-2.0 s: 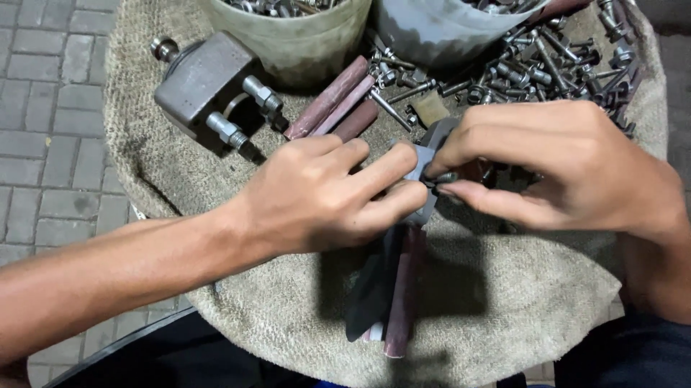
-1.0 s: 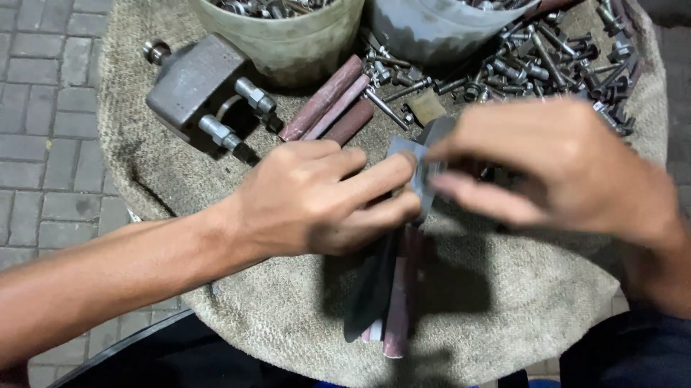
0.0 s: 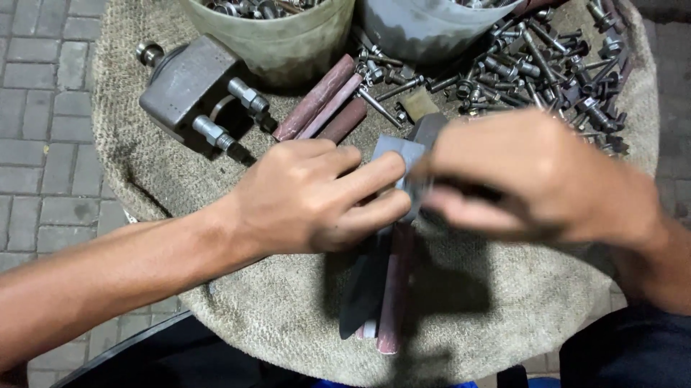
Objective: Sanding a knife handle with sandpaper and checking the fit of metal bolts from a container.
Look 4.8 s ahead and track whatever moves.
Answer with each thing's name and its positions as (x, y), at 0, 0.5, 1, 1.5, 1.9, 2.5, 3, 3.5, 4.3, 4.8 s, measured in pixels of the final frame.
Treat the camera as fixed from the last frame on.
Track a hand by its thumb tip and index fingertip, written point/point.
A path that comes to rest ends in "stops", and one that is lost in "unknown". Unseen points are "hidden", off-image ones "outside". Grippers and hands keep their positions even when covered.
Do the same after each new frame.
metal flange bolt: (420, 191) (425, 154) (427, 172) (417, 170) (414, 200) (419, 184) (416, 203) (423, 163) (425, 144) (418, 179)
left hand: (386, 171)/(381, 197) (388, 170)/(384, 195) (387, 171)/(383, 196) (394, 172)/(388, 194) (399, 178)/(387, 192) (399, 179)/(386, 193) (397, 176)/(375, 195) stops
right hand: (423, 195)/(427, 186) (422, 166)/(431, 146) (436, 186)/(420, 164) (413, 180)/(419, 166) (411, 214)/(431, 195) (417, 201)/(428, 185) (412, 216)/(424, 194) (419, 174)/(426, 156) (419, 156)/(433, 134) (416, 187)/(425, 172)

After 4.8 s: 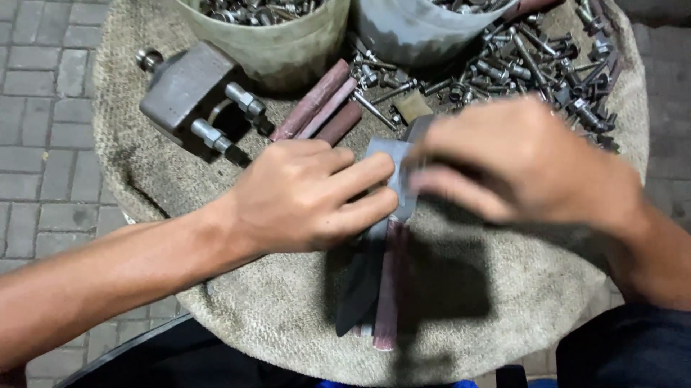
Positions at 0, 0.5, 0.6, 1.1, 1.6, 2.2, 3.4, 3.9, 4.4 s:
metal flange bolt: (410, 178) (451, 126) (447, 136) (447, 136) (438, 150) (417, 169) (414, 165) (409, 178) (419, 149)
gray sandpaper piece: (396, 179) (412, 177) (423, 180) (431, 179) (424, 175) (423, 191) (416, 190) (412, 202) (411, 187)
left hand: (387, 173)/(380, 191) (388, 178)/(387, 194) (399, 196)/(391, 201) (370, 188)/(431, 183) (388, 192)/(404, 194) (391, 222)/(400, 195) (385, 215)/(398, 194) (392, 225)/(386, 207) (388, 216)/(400, 205)
right hand: (409, 186)/(418, 172) (439, 143)/(451, 118) (436, 152)/(451, 126) (434, 147)/(452, 124) (433, 162)/(440, 135) (412, 184)/(417, 167) (409, 177)/(419, 166) (403, 191)/(425, 176) (406, 163)/(424, 143)

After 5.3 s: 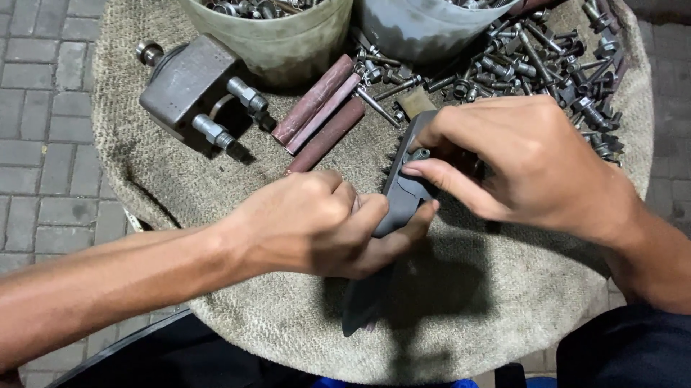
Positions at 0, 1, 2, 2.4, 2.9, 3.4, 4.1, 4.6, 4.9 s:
metal flange bolt: (417, 155) (424, 153) (441, 183) (456, 175) (466, 136) (431, 167) (433, 148) (424, 179) (428, 164)
gray sandpaper piece: (416, 181) (425, 180) (425, 180) (425, 180) (412, 157) (406, 166) (410, 159) stops
left hand: (381, 220)/(431, 208) (357, 309)/(450, 232) (429, 213)/(404, 144) (435, 216)/(400, 146) (411, 165)/(421, 123) (418, 158)/(390, 119) (400, 155)/(395, 179) (400, 145)/(381, 179) (400, 143)/(384, 176)
right hand: (408, 169)/(426, 149) (413, 163)/(432, 143) (445, 192)/(420, 150) (453, 195)/(461, 164) (457, 152)/(463, 128) (432, 187)/(439, 155) (431, 165)/(436, 144) (427, 193)/(433, 179) (428, 185)/(436, 163)

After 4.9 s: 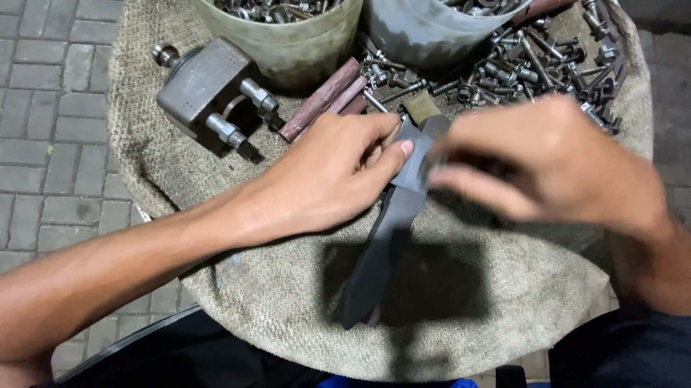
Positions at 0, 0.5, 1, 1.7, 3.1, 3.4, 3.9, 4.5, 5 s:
metal flange bolt: (434, 165) (422, 188) (421, 180) (432, 170) (436, 156) (432, 174) (433, 167) (427, 188) (432, 188)
right hand: (434, 186)/(441, 164) (422, 204)/(424, 179) (423, 196)/(435, 178) (430, 186)/(439, 163) (436, 170)/(443, 148) (430, 190)/(438, 168) (432, 182)/(440, 163) (433, 202)/(430, 179) (437, 199)/(435, 192)

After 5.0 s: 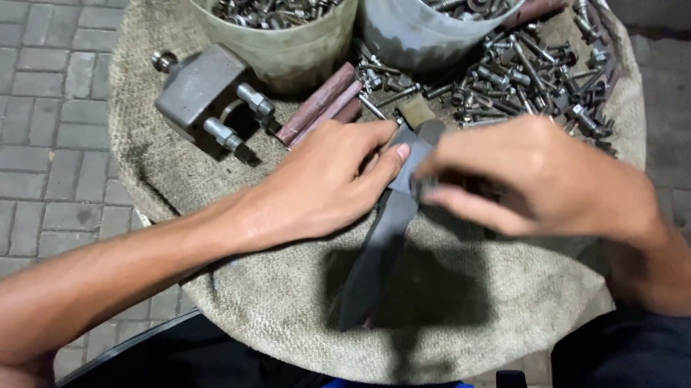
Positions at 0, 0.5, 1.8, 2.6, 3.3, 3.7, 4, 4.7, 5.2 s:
metal flange bolt: (425, 186) (430, 179) (427, 152) (435, 142) (427, 194) (439, 158) (436, 153) (423, 189) (427, 197)
right hand: (430, 197)/(429, 190) (432, 190)/(432, 180) (427, 168)/(429, 147) (438, 148)/(436, 145) (435, 188)/(424, 185) (438, 170)/(429, 158) (438, 168)/(440, 148) (432, 196)/(419, 192) (436, 210)/(426, 191)

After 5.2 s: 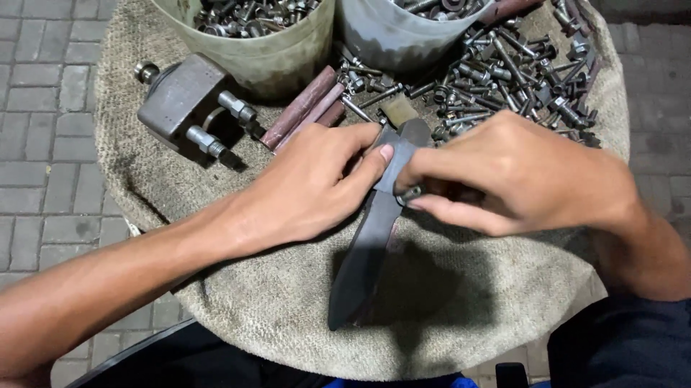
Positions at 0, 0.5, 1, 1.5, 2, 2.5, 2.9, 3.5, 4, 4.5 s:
metal flange bolt: (408, 195) (453, 133) (450, 135) (411, 152) (404, 182) (399, 178) (402, 150) (398, 168) (401, 156) (414, 130)
left hand: (388, 147)/(370, 182) (385, 150)/(360, 183) (387, 149)/(357, 182) (388, 148)/(366, 182) (386, 146)/(373, 182) (383, 141)/(366, 184) (381, 142)/(364, 185) (381, 140)/(355, 184) (381, 143)/(363, 190) (385, 142)/(359, 184)
right hand: (417, 207)/(407, 189) (454, 104)/(447, 139) (443, 105)/(498, 150) (418, 146)/(425, 139) (410, 197)/(404, 175) (403, 188)/(393, 181) (405, 160)/(403, 141) (405, 175)/(395, 163) (400, 162)/(413, 158) (413, 137)/(430, 122)

